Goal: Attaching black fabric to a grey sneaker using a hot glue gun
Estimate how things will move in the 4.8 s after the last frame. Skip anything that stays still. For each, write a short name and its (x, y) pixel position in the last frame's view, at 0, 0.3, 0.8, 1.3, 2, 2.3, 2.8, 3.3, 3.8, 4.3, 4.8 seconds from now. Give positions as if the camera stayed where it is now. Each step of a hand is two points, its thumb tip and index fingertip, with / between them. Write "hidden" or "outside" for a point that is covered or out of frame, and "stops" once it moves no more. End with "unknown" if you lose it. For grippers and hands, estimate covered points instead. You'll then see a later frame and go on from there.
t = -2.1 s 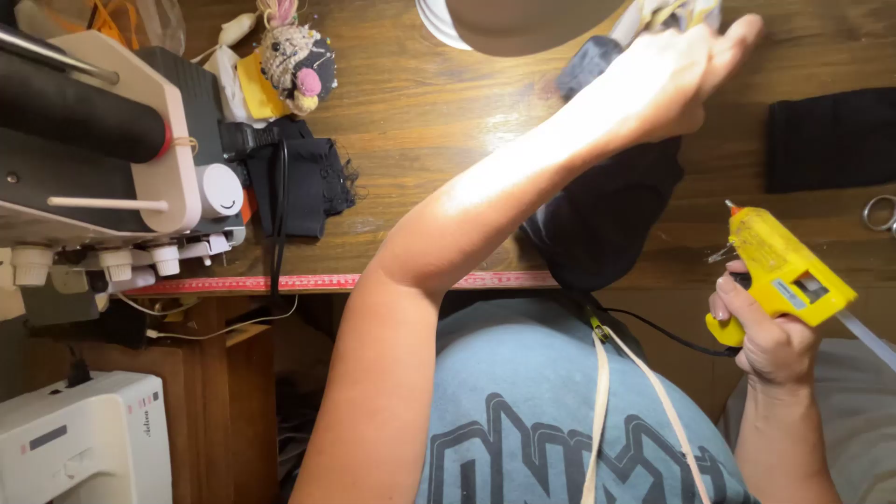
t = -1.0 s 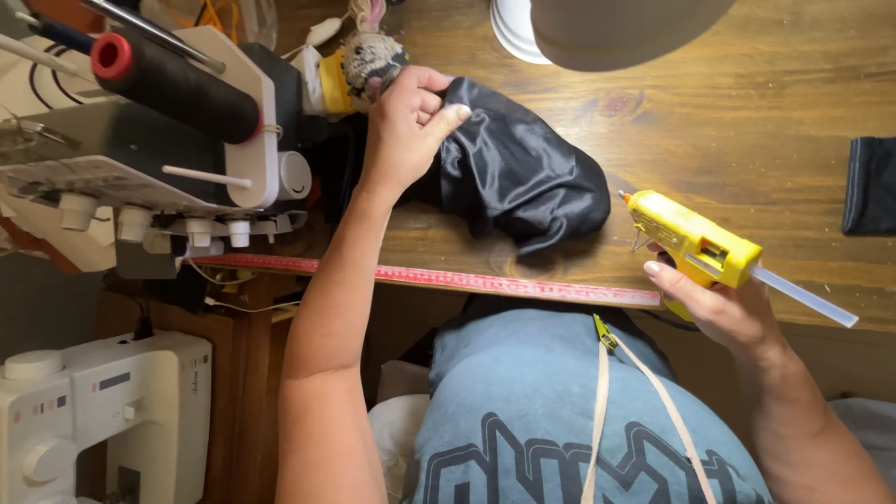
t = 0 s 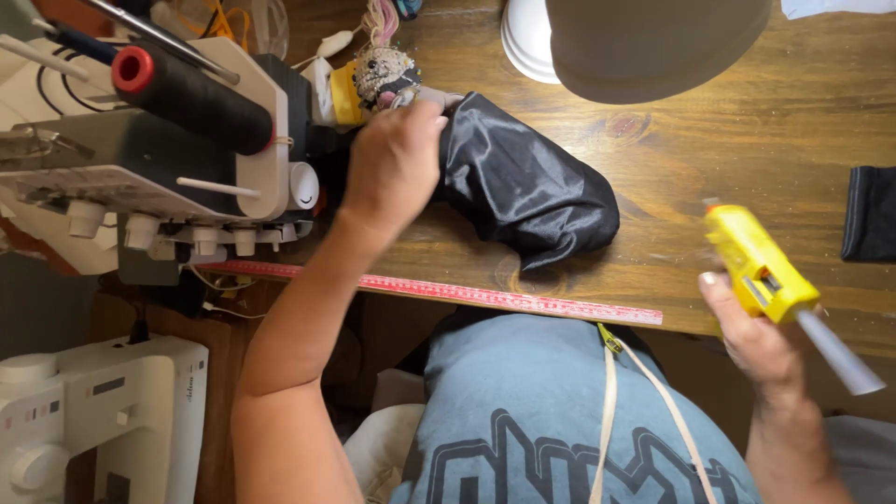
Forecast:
yellow hot glue gun: (756, 263) (746, 239) (711, 242) stops
black satin fabric cover: (524, 182) (523, 189) (515, 209) (499, 197) (487, 190) (506, 206) (509, 206) (512, 210) (513, 198) (497, 190) (487, 188)
grey sneaker: (431, 101) (421, 96) (424, 139) (428, 190) stops
left hand: (446, 115)/(436, 126) (482, 144)/(455, 131) (497, 111)/(493, 114) (461, 177)/(442, 108) (408, 144)/(414, 130) (462, 128)/(472, 119) (480, 124)/(473, 139) (496, 131)/(483, 135) (468, 140)/(469, 124) (455, 116)/(448, 105) (424, 101)/(418, 94)
right hand: (711, 278)/(716, 286) (701, 274)/(778, 242) (607, 216)/(640, 167) (502, 126)/(502, 94) (493, 66)/(516, 42) (491, 126)/(495, 108) (523, 133)/(515, 115) (520, 141)/(526, 116) (554, 121)/(559, 109) (549, 127)/(553, 117) (533, 122)/(530, 113)

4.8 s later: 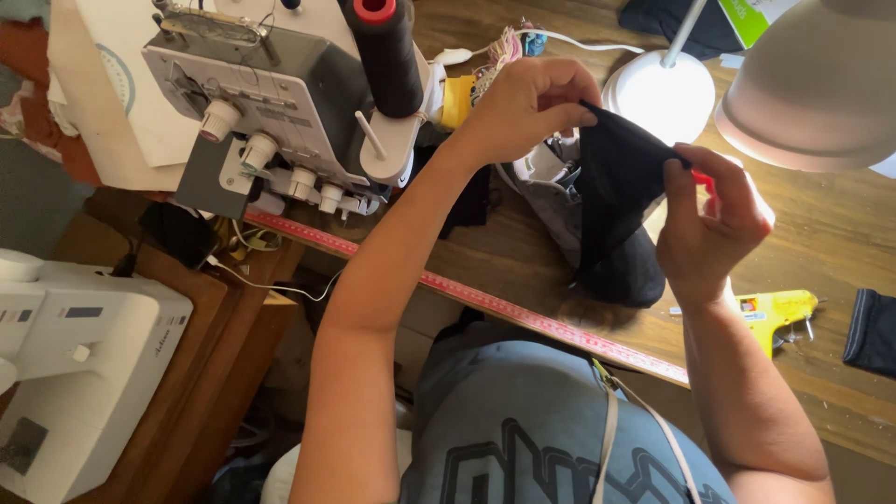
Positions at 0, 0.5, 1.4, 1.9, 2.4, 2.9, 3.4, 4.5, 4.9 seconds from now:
black satin fabric cover: (619, 207) (607, 219) (603, 208) (604, 204) (594, 230) (652, 273) (666, 258) (671, 291) (655, 290)
grey sneaker: (552, 189) (552, 189) (552, 189) (552, 189) (552, 189) (630, 186) (643, 172) stops
left hand: (592, 119)/(594, 111) (616, 153)/(624, 129) (579, 170)/(583, 156) (577, 134)/(584, 131) (567, 159)/(570, 148) (653, 194)/(672, 181) (659, 166)/(674, 143) (650, 250)/(635, 227) (673, 241)/(646, 245)
right hand: (678, 163)/(682, 155) (652, 133)/(643, 127) (651, 126)/(644, 122) (659, 129)/(660, 123) (635, 170)/(632, 164) (717, 239)/(728, 233) (743, 216)/(748, 219) (684, 248)/(653, 216) (631, 253)/(636, 231)

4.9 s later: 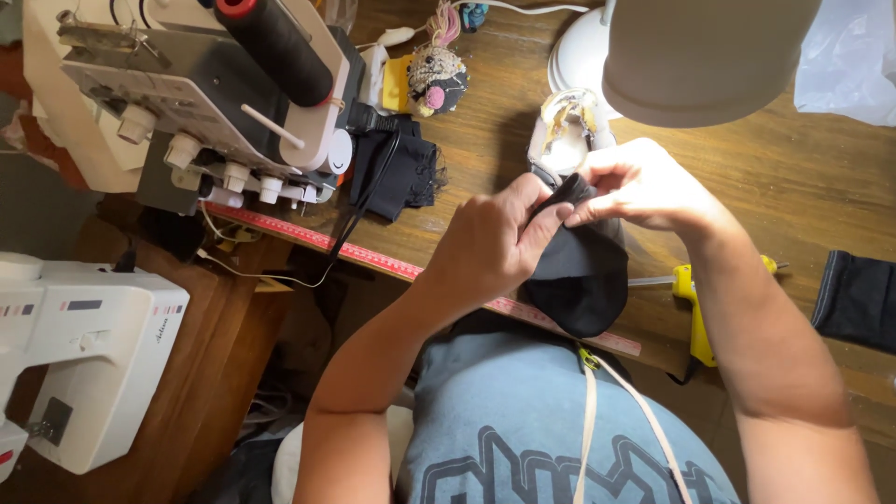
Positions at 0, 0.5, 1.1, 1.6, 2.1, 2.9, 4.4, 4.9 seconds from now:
black satin fabric cover: (577, 263) (577, 260) (595, 229) (612, 230) (615, 221) (602, 215) (588, 218) (576, 216)
left hand: (564, 212)/(544, 217) (598, 137)/(592, 160) (594, 170)/(603, 168) (599, 188)/(605, 178) (591, 222)/(575, 200) (585, 210)/(579, 209) (557, 199)/(558, 202) (491, 182)/(522, 194)
right hand: (570, 225)/(575, 203) (554, 244)/(606, 145) (652, 163)/(651, 155) (700, 170)/(708, 163) (692, 140)/(699, 138) (657, 98)/(667, 139) (616, 174)/(645, 96) (638, 166)/(664, 113)

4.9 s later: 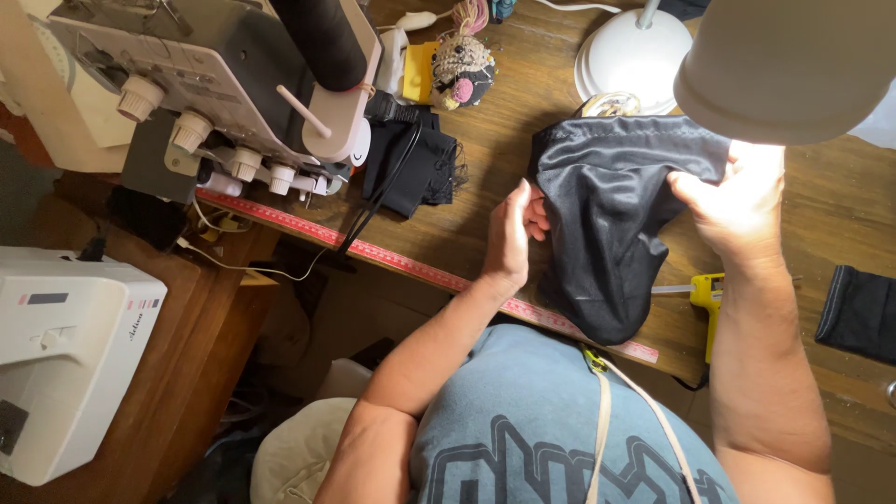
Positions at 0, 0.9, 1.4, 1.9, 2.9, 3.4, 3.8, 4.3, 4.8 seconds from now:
yellow hot glue gun: (708, 297) (708, 297) (708, 297) (708, 297) (708, 297) (708, 297) (708, 297) (740, 295) (844, 312)
black satin fabric cover: (608, 224) (606, 230) (610, 235) (616, 238) (609, 243) (616, 256) (618, 268) (628, 266) (628, 264)
grey sneaker: (608, 109) (608, 109) (608, 109) (608, 109) (723, 108) (692, 128) (695, 130) (704, 116) (705, 107)
left hand: (520, 184)/(549, 198) (592, 193)/(541, 166) (602, 190)/(600, 177) (599, 192)/(599, 176) (642, 131)/(635, 121) (646, 191)/(629, 164) (635, 195)/(627, 185) (608, 192)/(627, 198) (618, 182)/(623, 193)
right hand: (675, 177)/(709, 126) (655, 176)/(730, 119) (645, 178)/(646, 171) (647, 174)/(643, 165) (637, 204)/(643, 180) (670, 198)/(667, 179) (670, 190)/(656, 206) (694, 328)/(776, 305) (792, 313)/(796, 315)

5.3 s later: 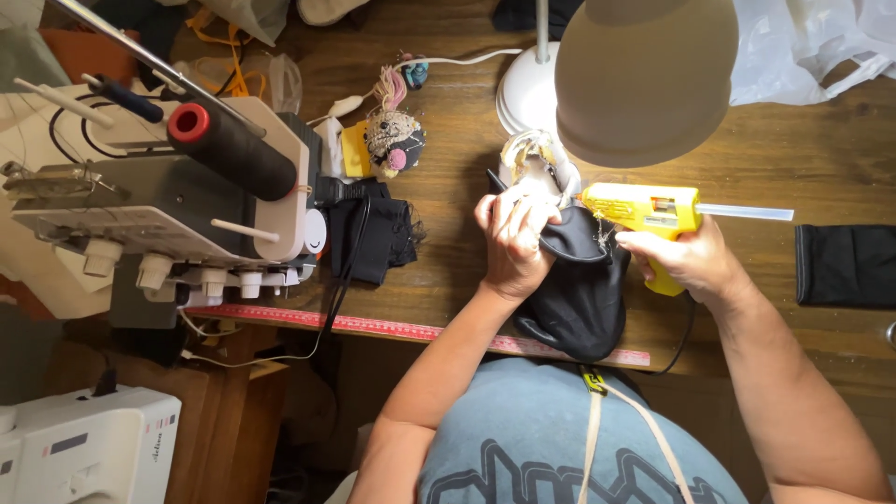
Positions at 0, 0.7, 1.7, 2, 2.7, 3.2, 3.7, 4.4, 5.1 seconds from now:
yellow hot glue gun: (647, 214) (646, 217) (649, 210) (655, 212) (693, 258) (720, 263) stops
black satin fabric cover: (577, 287) (576, 289) (579, 286) (579, 286) (580, 285) (578, 282) (584, 270) (578, 274) (553, 256)
grey sneaker: (539, 168) (538, 169) (538, 168) (537, 168) (536, 167) (538, 165) (529, 159) (524, 152) (522, 150)
left hand: (538, 214)/(554, 220) (545, 213)/(554, 222) (546, 214)/(551, 223) (548, 215)/(549, 219) (558, 214)/(548, 206) (562, 203)/(549, 210) (583, 205)/(553, 175) (556, 182)/(547, 160) (548, 160)/(545, 144)
right hand: (620, 239)/(627, 238) (618, 242)/(629, 242) (620, 236)/(626, 236) (625, 233)/(625, 229) (671, 290)/(719, 266) (593, 229)/(599, 209) (608, 166)/(610, 155) (602, 202)/(595, 185) (553, 235)/(575, 196)

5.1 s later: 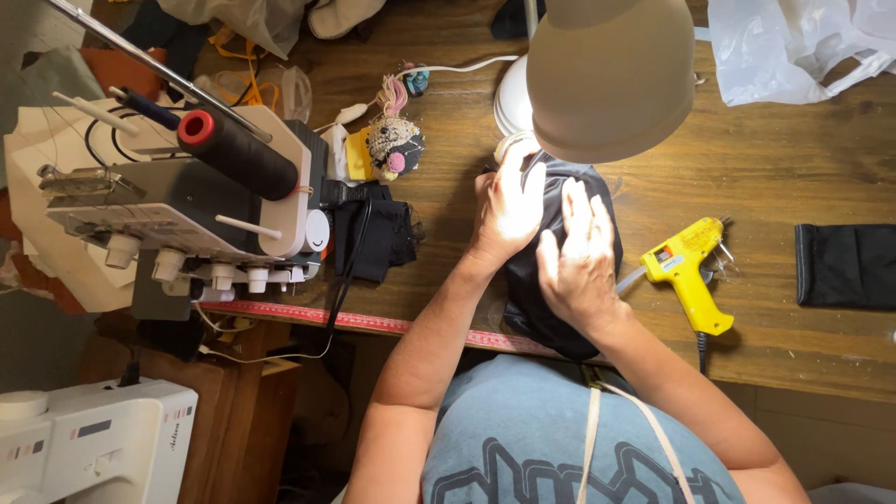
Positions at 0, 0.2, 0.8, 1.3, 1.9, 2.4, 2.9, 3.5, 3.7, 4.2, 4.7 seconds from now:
black satin fabric cover: (546, 252) (539, 266) (562, 270) (558, 265) (548, 257) (537, 268) (533, 264) (530, 239) (541, 231) (542, 232) (566, 247)
grey sneaker: (515, 150) (520, 150) (522, 152) (525, 150) (514, 150) (521, 149) (529, 156) (482, 166) (482, 162) (469, 168) (479, 186)
left hand: (540, 158)/(537, 144) (572, 185)/(542, 143) (561, 198)/(547, 158) (543, 168)/(522, 129) (501, 199)/(483, 170) (513, 187)/(514, 178) (527, 217)/(517, 189) (496, 239)/(476, 219) (496, 238)/(485, 213) (485, 239)/(474, 226) (517, 263)/(533, 251)
right hand: (546, 232)/(567, 193) (537, 248)/(559, 209) (672, 267)/(685, 254) (673, 272)/(681, 263) (583, 245)/(613, 212) (536, 204)/(521, 159) (542, 190)/(543, 163) (538, 273)/(550, 257) (498, 256)/(511, 235) (494, 261)/(493, 236) (506, 269)/(513, 263)

